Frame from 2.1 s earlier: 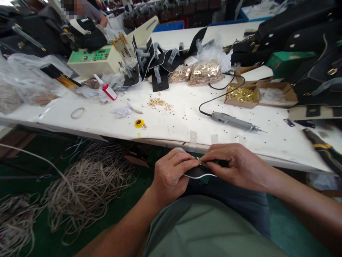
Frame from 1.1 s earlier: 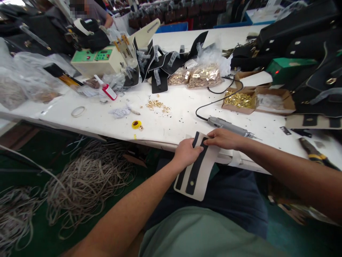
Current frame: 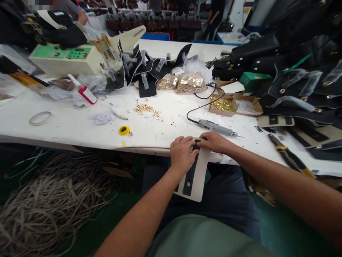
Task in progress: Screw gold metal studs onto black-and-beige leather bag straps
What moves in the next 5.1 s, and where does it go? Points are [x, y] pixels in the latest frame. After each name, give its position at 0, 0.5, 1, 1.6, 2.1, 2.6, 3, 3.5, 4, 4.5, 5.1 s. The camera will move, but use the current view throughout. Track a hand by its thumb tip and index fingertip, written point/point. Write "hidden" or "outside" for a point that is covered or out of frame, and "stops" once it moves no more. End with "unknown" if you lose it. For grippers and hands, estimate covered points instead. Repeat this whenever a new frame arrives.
right hand: [197, 143]/[200, 144] [199, 142]/[199, 139] [254, 134]/[251, 134] [244, 108]/[242, 108] [218, 105]/[220, 105] [240, 121]/[237, 121] [240, 126]/[238, 122] [241, 122]/[239, 123] [244, 125]/[242, 124] [245, 128]/[242, 128] [239, 119]/[238, 121]

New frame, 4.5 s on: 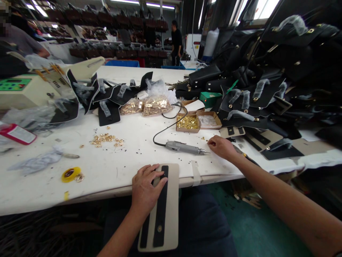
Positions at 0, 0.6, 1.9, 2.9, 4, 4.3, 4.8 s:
right hand: [211, 144]/[209, 145] [205, 136]/[205, 138] [205, 135]/[204, 137] [207, 139]/[207, 140] [223, 144]/[222, 145] [218, 139]/[217, 140] [207, 136]/[207, 138]

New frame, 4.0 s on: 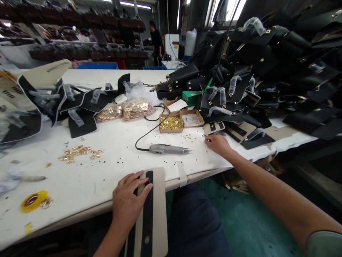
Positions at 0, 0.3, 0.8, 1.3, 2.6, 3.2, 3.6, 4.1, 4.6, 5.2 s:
right hand: [207, 141]/[206, 142] [202, 137]/[201, 138] [191, 135]/[192, 137] [195, 135]/[193, 134] [191, 138]/[189, 139] [192, 138]/[190, 140] [200, 139]/[198, 139] [198, 143]/[198, 145] stops

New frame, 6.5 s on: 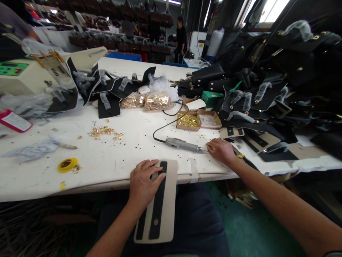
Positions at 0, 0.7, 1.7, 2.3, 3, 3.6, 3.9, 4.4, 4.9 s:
right hand: [210, 146]/[208, 147] [212, 143]/[211, 141] [214, 148]/[214, 151] [215, 145]/[215, 147] [202, 137]/[203, 140] [201, 138]/[203, 141] [202, 138]/[202, 140] [216, 135]/[214, 134] [220, 137]/[218, 137]

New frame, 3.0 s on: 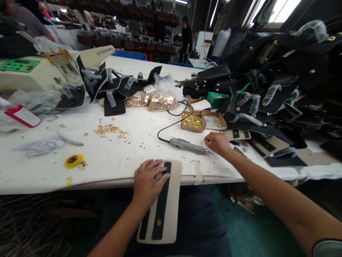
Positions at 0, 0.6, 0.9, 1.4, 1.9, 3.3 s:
right hand: [207, 139]/[207, 141] [206, 139]/[208, 143] [207, 139]/[207, 142] [221, 136]/[219, 136] [225, 139]/[223, 139] [224, 144]/[222, 144]

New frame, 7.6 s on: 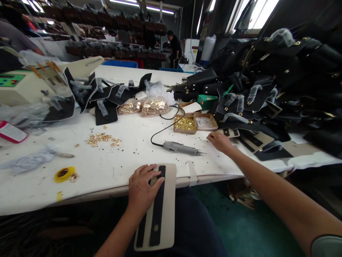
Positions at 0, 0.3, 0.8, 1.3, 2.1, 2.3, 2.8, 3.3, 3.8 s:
right hand: [208, 137]/[209, 140] [205, 136]/[206, 138] [204, 138]/[205, 140] [203, 138]/[204, 140] [201, 140]/[201, 141] [202, 139]/[201, 141] [200, 136]/[200, 138] stops

